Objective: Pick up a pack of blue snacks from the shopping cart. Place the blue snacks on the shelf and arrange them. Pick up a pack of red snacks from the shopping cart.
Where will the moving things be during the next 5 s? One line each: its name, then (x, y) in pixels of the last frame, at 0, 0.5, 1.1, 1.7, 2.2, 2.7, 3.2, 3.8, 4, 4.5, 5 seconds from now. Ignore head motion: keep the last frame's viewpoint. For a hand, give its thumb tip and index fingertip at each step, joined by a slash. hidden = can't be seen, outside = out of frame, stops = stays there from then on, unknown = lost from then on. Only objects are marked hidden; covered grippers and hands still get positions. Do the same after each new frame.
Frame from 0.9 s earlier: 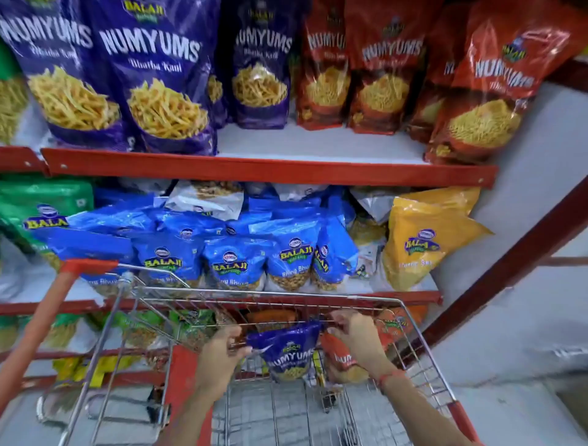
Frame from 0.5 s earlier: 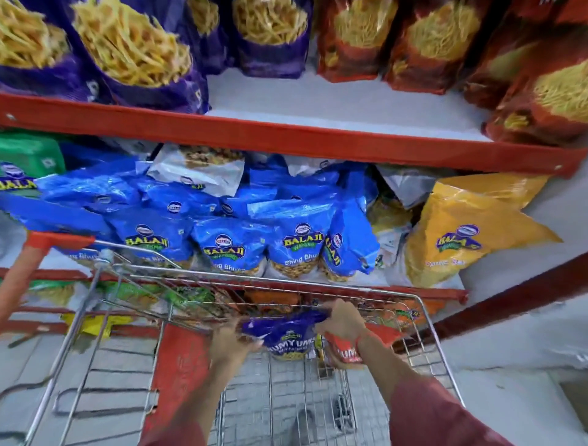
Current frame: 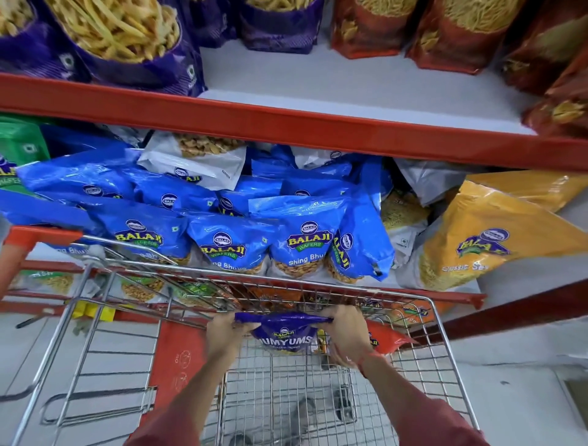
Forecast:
blue Numyums snack pack: (284, 334) (274, 333) (347, 97) outside outside outside outside outside stops
red Numyums snack pack: (377, 342) (377, 342) (377, 342) (377, 342) (377, 342) (377, 342) (377, 342) (377, 342) (377, 342) (370, 354) (365, 354)
left hand: (258, 328)/(254, 323) (243, 299)/(240, 287) outside outside outside outside outside (283, 133)/(309, 140) (352, 268)/(342, 258) (340, 363)/(337, 346) (340, 346)/(337, 339)
right hand: (311, 323)/(314, 317) (323, 311)/(325, 311) outside outside outside outside outside/(362, 7) (437, 208)/(414, 199) (418, 336)/(413, 285) (413, 362)/(408, 345) (402, 353)/(397, 343)

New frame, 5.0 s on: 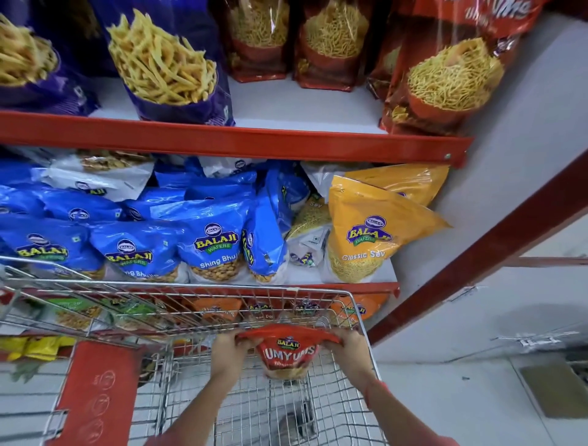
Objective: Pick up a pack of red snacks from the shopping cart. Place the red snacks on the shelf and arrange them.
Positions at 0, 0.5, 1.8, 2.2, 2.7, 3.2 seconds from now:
red Numyums snack pack: (288, 350) (262, 313) outside outside outside outside
left hand: (261, 344)/(258, 338) (224, 272)/(223, 259) outside outside (247, 27)/(254, 55) outside/(284, 40)
right hand: (324, 346)/(320, 337) (320, 286)/(317, 284) outside outside (368, 27)/(344, 58) (383, 19)/(357, 55)

